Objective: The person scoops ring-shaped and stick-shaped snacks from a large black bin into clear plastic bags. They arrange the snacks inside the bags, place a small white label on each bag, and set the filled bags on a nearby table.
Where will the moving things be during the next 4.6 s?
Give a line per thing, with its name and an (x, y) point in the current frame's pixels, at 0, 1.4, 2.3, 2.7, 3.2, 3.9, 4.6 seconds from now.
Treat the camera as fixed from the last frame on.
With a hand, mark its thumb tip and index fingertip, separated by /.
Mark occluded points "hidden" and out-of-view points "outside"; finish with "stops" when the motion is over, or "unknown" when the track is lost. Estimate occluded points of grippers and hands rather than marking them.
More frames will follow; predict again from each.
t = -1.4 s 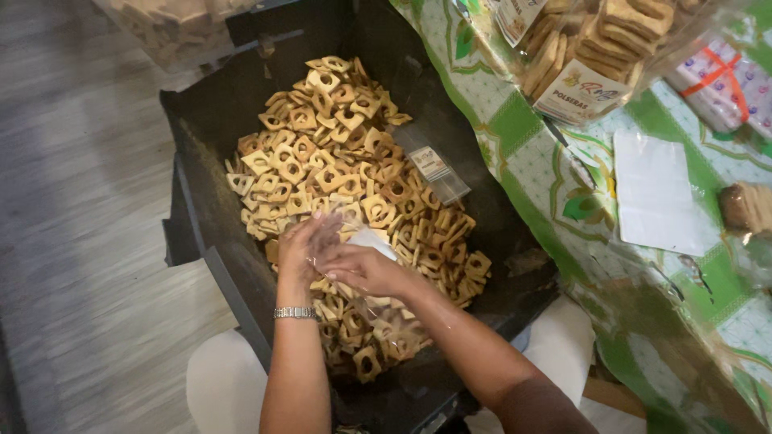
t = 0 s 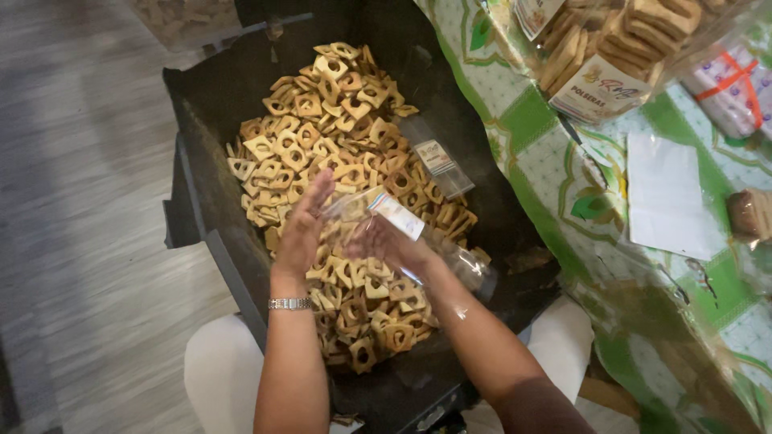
clear plastic bag with white label: (404, 241) (390, 274) (395, 253) (383, 237) (391, 213) (399, 208) (390, 203)
left hand: (321, 211)/(329, 171) (340, 260)/(345, 197) (340, 251)/(343, 192) (337, 228)/(332, 187) (343, 227)/(326, 175) (364, 252)/(340, 176) (321, 215)/(332, 176)
right hand: (380, 211)/(359, 233) (344, 247)/(337, 232) (359, 245)/(360, 230) (391, 225)/(370, 210) (466, 183)/(413, 198) (468, 168)/(452, 170) (458, 176)/(454, 169)

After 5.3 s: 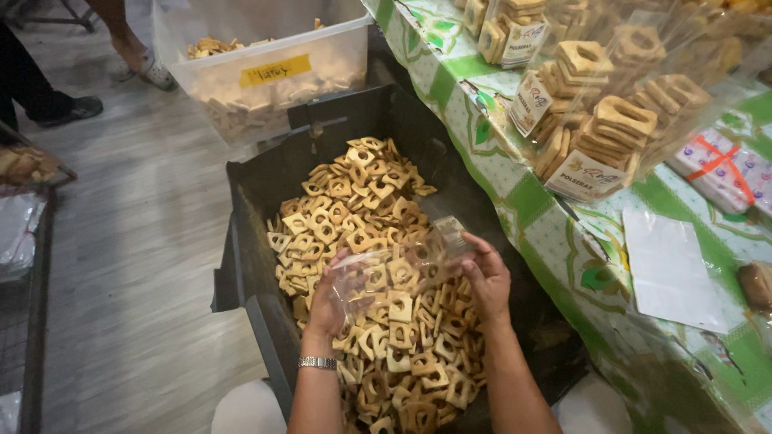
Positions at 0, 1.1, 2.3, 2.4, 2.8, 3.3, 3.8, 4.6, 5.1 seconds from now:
clear plastic bag with white label: (398, 270) (367, 252) (355, 237) (355, 236) (352, 234) (349, 233) stops
stack of square ring biscuits: hidden hidden (443, 309) (442, 309) (434, 306) (419, 292) (429, 283) (394, 305) (394, 303)
left hand: (327, 268)/(346, 252) (292, 272)/(320, 251) (281, 275)/(315, 251) (280, 274)/(316, 250) (279, 273)/(314, 254) (277, 274)/(311, 250) stops
right hand: (461, 264)/(466, 240) (509, 253)/(505, 250) (446, 302)/(447, 305) (439, 304)/(445, 305) (434, 297)/(438, 300) (422, 282)/(422, 283) (427, 281)/(428, 269) (404, 307)/(397, 292) (407, 302)/(400, 286)

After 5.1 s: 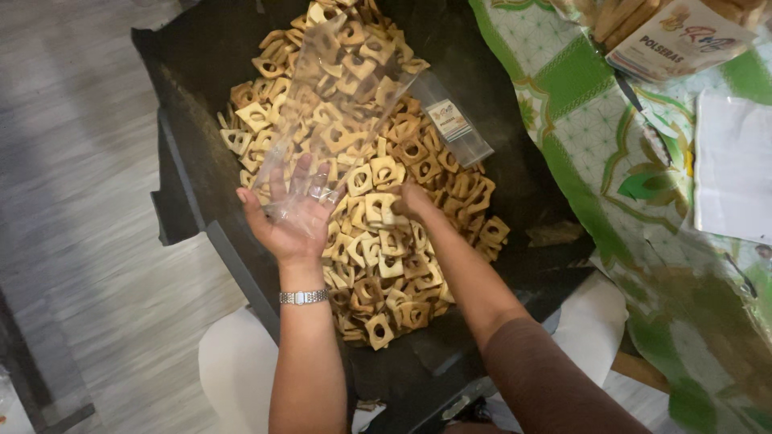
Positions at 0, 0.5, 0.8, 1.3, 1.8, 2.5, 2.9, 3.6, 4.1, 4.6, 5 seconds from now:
clear plastic bag with white label: (334, 124) (331, 127) (333, 128) (333, 126) (333, 125) (328, 126) (318, 124) (318, 122) (308, 122) stops
stack of square ring biscuits: (384, 209) (408, 187) (380, 205) (396, 191) (390, 200) (362, 218) (421, 195) (376, 202) (348, 221) (402, 173) (392, 208)
left hand: (241, 195)/(281, 157) (240, 195)/(279, 154) (243, 195)/(283, 154) (242, 195)/(283, 157) (242, 194)/(283, 158) (238, 196)/(279, 158) (231, 196)/(273, 156) stops
right hand: (398, 206)/(389, 189) (409, 184)/(410, 181) (383, 196)/(392, 203) (404, 182)/(410, 188) (399, 193)/(404, 196) (366, 213)/(371, 207) (423, 194)/(429, 189) (378, 204)/(385, 194) (352, 222)/(361, 220) (409, 175)/(408, 177) (398, 206)/(407, 198)

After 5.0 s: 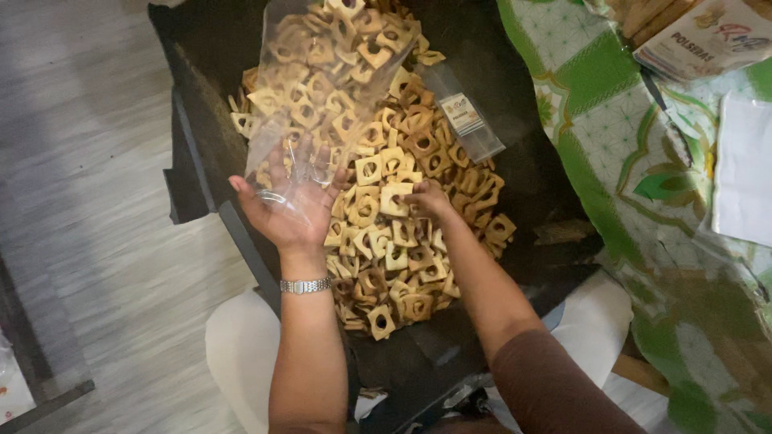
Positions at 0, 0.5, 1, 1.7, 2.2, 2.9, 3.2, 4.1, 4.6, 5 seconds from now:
clear plastic bag with white label: (320, 108) (347, 118) (370, 130) (414, 194) (440, 220) (419, 211) (381, 144) (386, 139) stops
stack of square ring biscuits: (397, 199) (391, 198) (612, 7) (421, 207) (391, 218) (372, 220) (340, 183) stops
small stack of square ring biscuits: hidden hidden hidden hidden hidden hidden hidden (467, 224) (404, 219) (408, 225)
left hand: (232, 182)/(279, 143) (246, 173)/(294, 138) (263, 168)/(314, 131) (301, 177)/(348, 136) (341, 184)/(381, 143) (311, 174)/(368, 143) (246, 177)/(301, 128) (253, 171)/(305, 129) stops
right hand: (403, 197)/(412, 189) (392, 198)/(404, 189) (637, 43)/outside (443, 220)/(411, 171) (446, 239)/(394, 233) (413, 242)/(375, 200) (552, 98)/(533, 86) (469, 220)/(469, 217) (408, 216)/(413, 224) (414, 222)/(417, 221)

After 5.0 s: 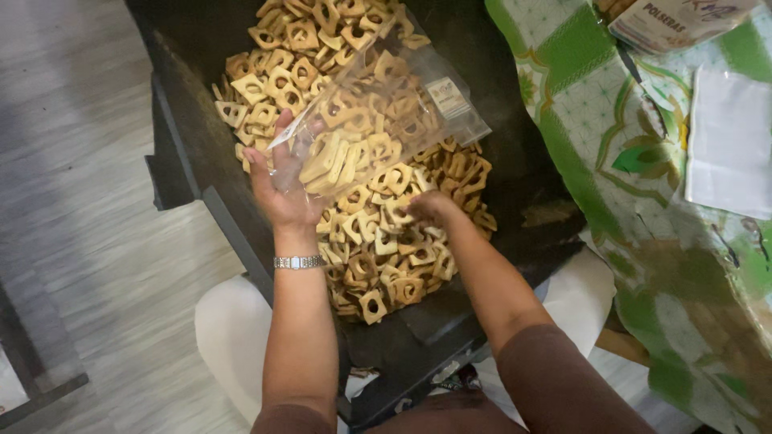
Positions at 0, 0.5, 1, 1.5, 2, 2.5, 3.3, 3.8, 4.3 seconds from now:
clear plastic bag with white label: (372, 121) (373, 117) (374, 121) (381, 126) (386, 142) (430, 193) (384, 146) (381, 135) (371, 133)
stack of square ring biscuits: (330, 162) (329, 159) (332, 163) (338, 162) (342, 174) (375, 200) (333, 174) (329, 164) (319, 163)
small stack of square ring biscuits: (399, 211) (394, 210) (391, 215) (388, 226) (524, 85) (414, 189) (357, 178) (354, 168) (345, 168)
left hand: (244, 153)/(289, 112) (243, 151)/(287, 112) (247, 153)/(290, 112) (252, 154)/(292, 109) (268, 159)/(304, 115) (326, 192)/(347, 125) (264, 159)/(304, 116) (253, 154)/(294, 109) (238, 155)/(282, 111)
right hand: (405, 208)/(409, 208) (398, 210)/(401, 215) (394, 207)/(399, 210) (394, 214)/(396, 210) (538, 112)/(563, 41) (417, 189)/(409, 170) (548, 117)/(513, 122) (421, 198)/(419, 198) (443, 171)/(442, 166)

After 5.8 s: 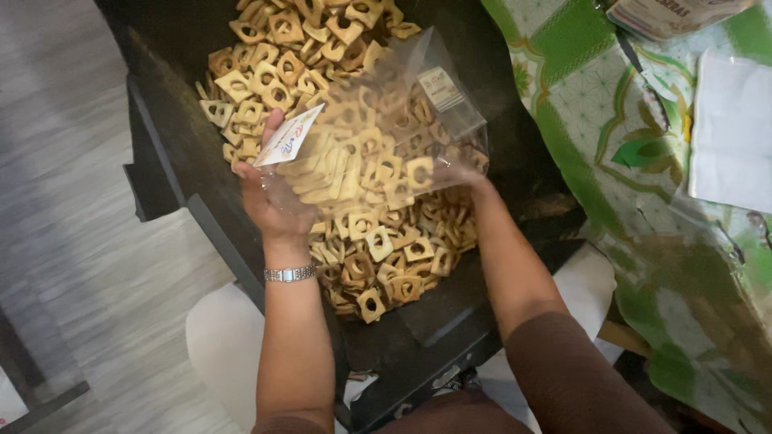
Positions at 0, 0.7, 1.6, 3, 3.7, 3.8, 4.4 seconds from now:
clear plastic bag with white label: (372, 139) (377, 139) (441, 203) (396, 165) (342, 112) (347, 104) (342, 109)
stack of square ring biscuits: (321, 174) (327, 170) (378, 212) (351, 188) (307, 150) (310, 145) (308, 151)
small stack of square ring biscuits: (346, 176) (351, 176) (386, 220) (364, 208) (333, 174) stops
small stack of square ring biscuits: (421, 174) (401, 197) (423, 191) (342, 167) (288, 131) (291, 126) (289, 132)
left hand: (234, 168)/(279, 115) (248, 168)/(289, 118) (351, 214)/(353, 135) (279, 161)/(342, 136) (229, 161)/(283, 115) (229, 158)/(282, 114) (229, 159)/(278, 119)
right hand: (425, 174)/(421, 172) (404, 189)/(405, 190) (438, 186)/(428, 173) (543, 148)/(494, 125) (433, 196)/(437, 196) (433, 199)/(436, 199) (441, 174)/(433, 177)

